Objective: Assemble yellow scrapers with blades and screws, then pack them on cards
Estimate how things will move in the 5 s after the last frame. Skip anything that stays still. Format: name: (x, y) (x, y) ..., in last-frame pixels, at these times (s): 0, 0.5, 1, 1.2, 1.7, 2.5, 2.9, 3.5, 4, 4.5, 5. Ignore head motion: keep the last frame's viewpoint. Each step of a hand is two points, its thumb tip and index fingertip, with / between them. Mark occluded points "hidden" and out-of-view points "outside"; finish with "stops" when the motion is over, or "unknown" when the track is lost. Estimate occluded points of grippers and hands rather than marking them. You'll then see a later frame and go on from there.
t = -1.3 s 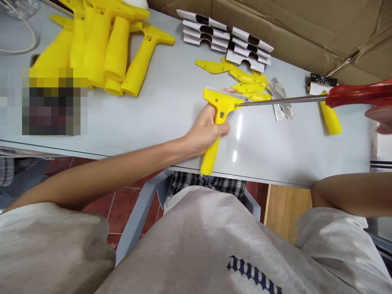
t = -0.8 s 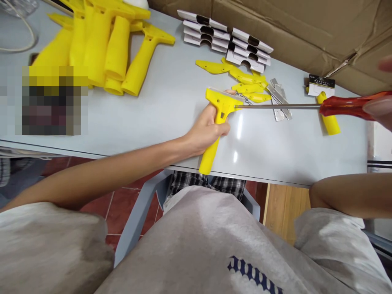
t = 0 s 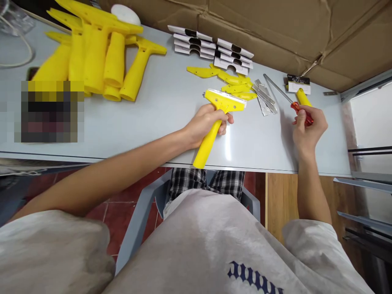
yellow scraper with metal blade: (217, 122) (219, 124) (218, 126) (217, 125) (218, 126) (218, 129) (221, 128) (220, 129) (218, 114) (225, 119) (232, 126)
red-handled screwdriver: (290, 101) (277, 101) stops
left hand: (229, 121)/(231, 112) (229, 124)/(229, 117) (230, 126)/(224, 121) (230, 127)/(224, 123) (232, 126)/(226, 123) (235, 132)/(224, 130) (237, 133)/(226, 132) (236, 134)/(221, 134) (224, 93)/(224, 108) (238, 110)/(223, 82) (223, 116)/(231, 111)
right hand: (302, 111)/(296, 108) (277, 113)/(275, 111) (246, 110)/(245, 116) (245, 113)/(245, 118) (245, 113)/(238, 110) (245, 120)/(235, 116) (252, 126)/(238, 116) (248, 128)/(235, 116) (247, 111)/(240, 110) (213, 139)/(226, 107) (233, 137)/(226, 124)

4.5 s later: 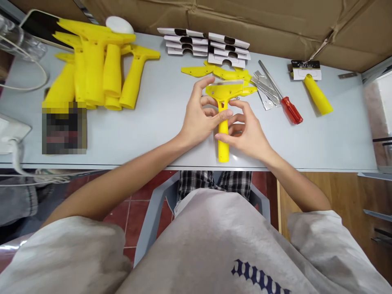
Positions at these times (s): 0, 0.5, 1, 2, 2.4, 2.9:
yellow scraper with metal blade: (223, 118) (232, 124) stops
left hand: (235, 107)/(217, 78) (221, 115)/(230, 108) (217, 120)/(223, 115) (207, 132)/(209, 111) stops
right hand: (211, 140)/(224, 105) (233, 136)/(225, 122) (240, 127)/(238, 114) (238, 140)/(244, 114) (238, 140)/(245, 114) (242, 138)/(245, 117)

